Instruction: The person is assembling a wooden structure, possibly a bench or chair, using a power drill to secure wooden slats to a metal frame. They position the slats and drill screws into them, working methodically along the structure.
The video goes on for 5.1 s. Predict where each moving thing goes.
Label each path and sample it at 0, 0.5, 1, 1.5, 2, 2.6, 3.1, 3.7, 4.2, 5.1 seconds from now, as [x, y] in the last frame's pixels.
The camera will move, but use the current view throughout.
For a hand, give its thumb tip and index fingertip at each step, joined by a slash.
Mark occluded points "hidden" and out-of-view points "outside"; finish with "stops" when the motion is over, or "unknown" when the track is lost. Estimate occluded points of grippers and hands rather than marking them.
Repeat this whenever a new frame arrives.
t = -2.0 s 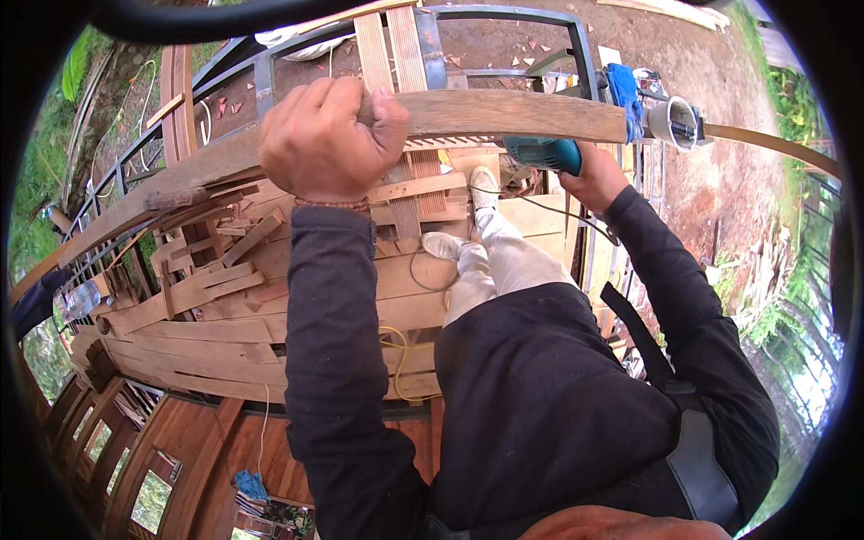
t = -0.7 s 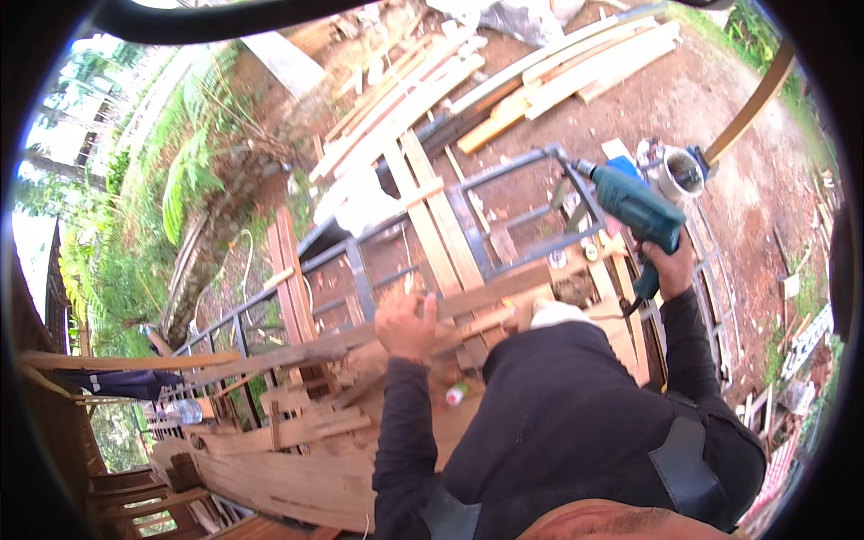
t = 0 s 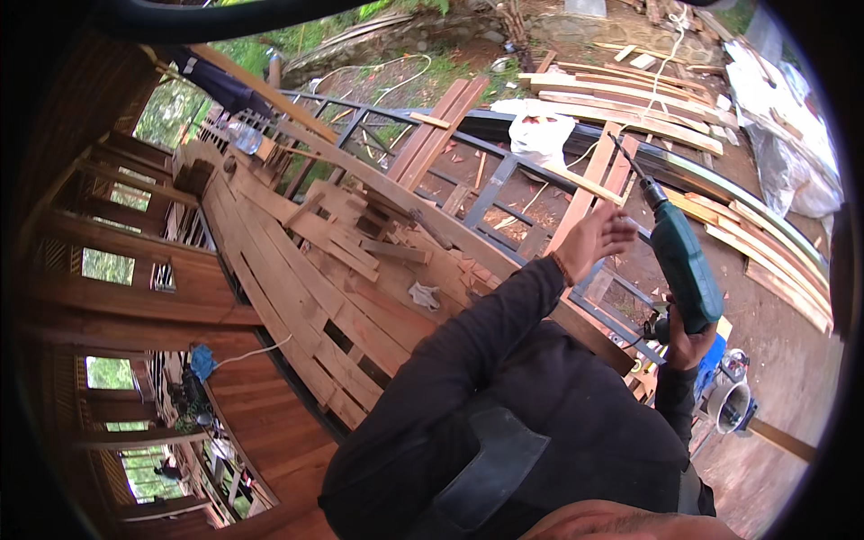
teal corded power drill: [683, 263] [631, 278] [627, 304] [628, 320] [627, 323] [632, 325] [630, 322] [624, 322] [627, 320] [638, 300]
left hand: [604, 199]/[625, 215] [625, 181]/[623, 196] [644, 220]/[630, 232] [662, 264]/[647, 266] [658, 267]/[641, 271] [626, 210]/[647, 244] [628, 206]/[646, 237] [649, 232]/[634, 259] [656, 251]/[648, 256] [645, 225]/[643, 247]
right hand: [675, 308]/[697, 284] [626, 317]/[657, 274] [624, 336]/[646, 307] [618, 346]/[642, 307] [622, 347]/[641, 317] [624, 344]/[644, 309] [621, 341]/[653, 311] [618, 343]/[635, 314] [621, 344]/[639, 317] [632, 334]/[657, 308]

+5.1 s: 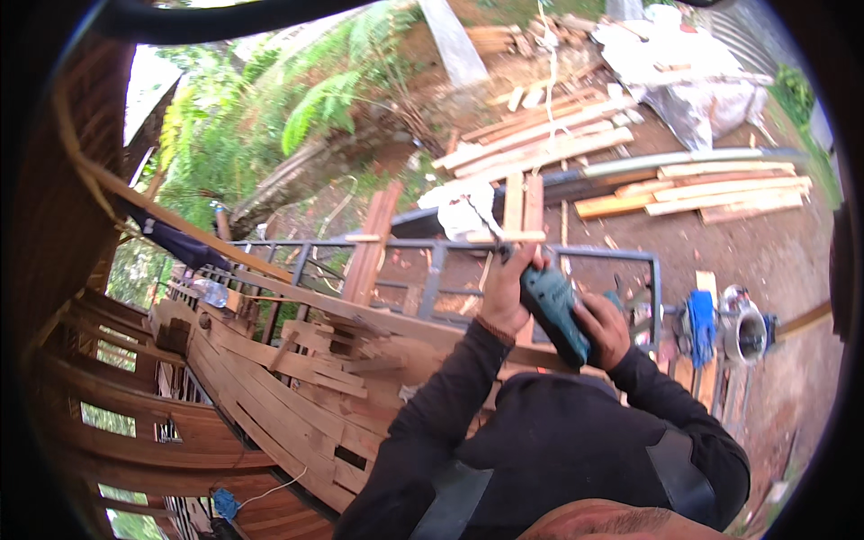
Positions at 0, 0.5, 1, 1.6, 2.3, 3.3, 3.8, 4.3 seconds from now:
teal corded power drill: [553, 308] [666, 330] [597, 371] [585, 358] [582, 358] [576, 357] stops
left hand: [523, 246]/[530, 264] [511, 321]/[493, 327] [521, 308]/[501, 316] stops
right hand: [573, 338]/[576, 305] [659, 363]/[675, 334] [605, 389]/[615, 362] [592, 372]/[596, 346] [588, 370]/[593, 346] [584, 368]/[590, 349] [585, 370]/[591, 352] [584, 370]/[585, 346]

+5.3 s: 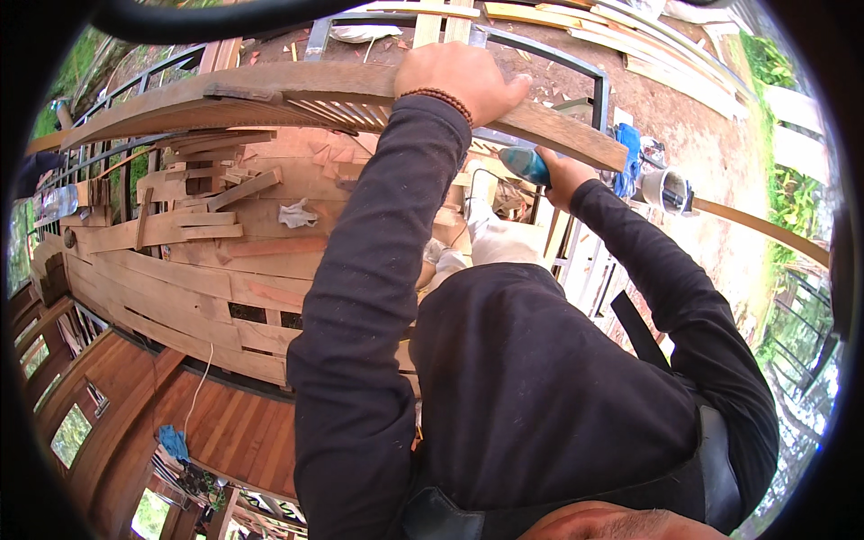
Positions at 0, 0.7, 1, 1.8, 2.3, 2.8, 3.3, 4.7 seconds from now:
teal corded power drill: [525, 165] [530, 176] [550, 163] [546, 166] [542, 161] [533, 160] [539, 156] [531, 152]
right hand: [553, 188]/[538, 148] [559, 201]/[544, 164] [560, 185]/[568, 163] [562, 184]/[564, 152] [556, 175]/[556, 152] [552, 178]/[550, 157] [553, 171]/[556, 167] [546, 170]/[548, 148]

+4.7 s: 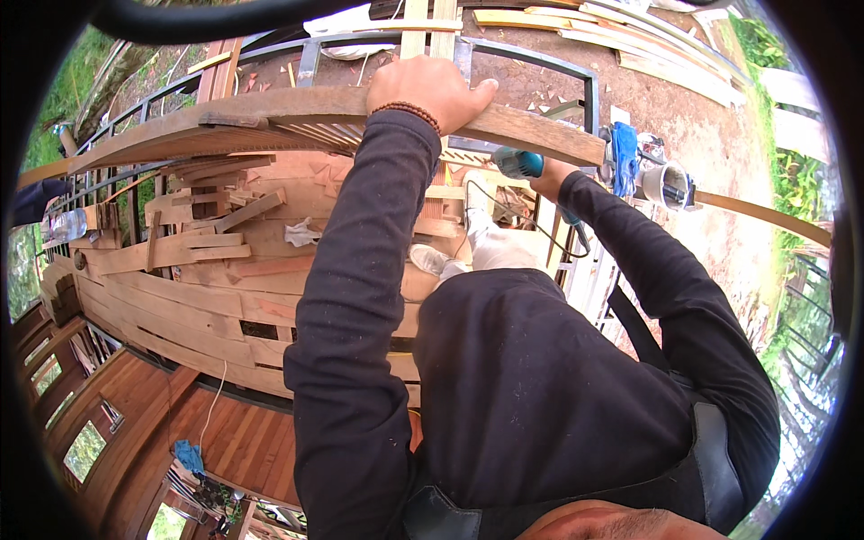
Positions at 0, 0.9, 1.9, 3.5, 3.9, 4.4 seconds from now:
teal corded power drill: [518, 162] [516, 161] [512, 161] [496, 168] [504, 151] [499, 183]
right hand: [534, 179]/[535, 156] [528, 175]/[530, 160] [525, 174]/[527, 151] [513, 177]/[505, 149] [515, 160]/[519, 147] [516, 209]/[515, 176]

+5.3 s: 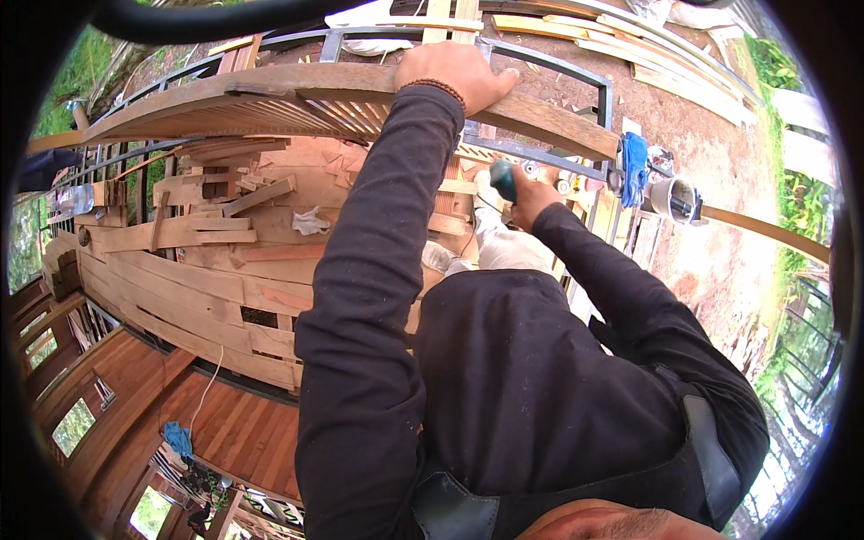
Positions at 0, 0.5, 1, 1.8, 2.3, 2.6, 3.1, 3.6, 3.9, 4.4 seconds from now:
teal corded power drill: [504, 180] [533, 167] [539, 157] [545, 167] [547, 168] [570, 179] [557, 175] [545, 166] [532, 161] [517, 152]
left hand: [507, 76]/[461, 70] [509, 72]/[459, 70] [510, 73]/[460, 75] [508, 73]/[462, 68] [508, 76]/[461, 74] [506, 75]/[458, 74] [500, 76]/[450, 82] [499, 74]/[450, 86] [501, 74]/[452, 83] [505, 73]/[458, 72]
right hand: [521, 202]/[522, 177] [540, 187]/[552, 159] [544, 174]/[551, 164] [548, 183]/[560, 162] [553, 189]/[566, 166] [572, 205]/[581, 182] [562, 196]/[571, 176] [554, 182]/[565, 165] [541, 174]/[549, 160] [525, 168]/[527, 139]

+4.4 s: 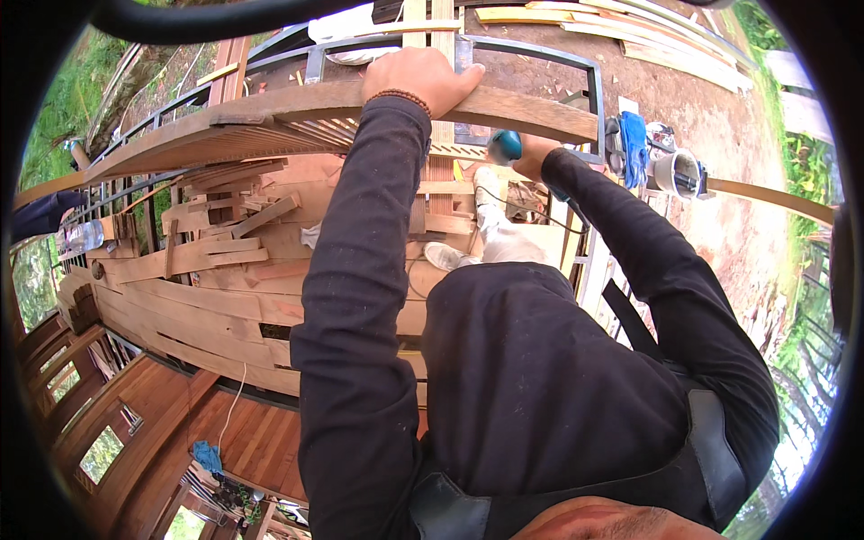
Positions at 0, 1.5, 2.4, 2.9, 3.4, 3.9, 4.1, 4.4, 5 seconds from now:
teal corded power drill: [506, 147] [515, 138] [499, 137] [476, 164] [534, 154] [509, 137] [529, 144] [524, 168] [525, 156]
left hand: [475, 72]/[431, 78] [478, 69]/[432, 72] [481, 59]/[435, 63] [477, 61]/[436, 57] [479, 60]/[432, 64] stops
right hand: [515, 162]/[515, 133] [530, 148]/[536, 136] [508, 149]/[505, 125] [499, 176]/[489, 154] [545, 172]/[552, 141] [519, 146]/[520, 136] [541, 156]/[547, 142] [536, 188]/[545, 160] [538, 172]/[547, 142]

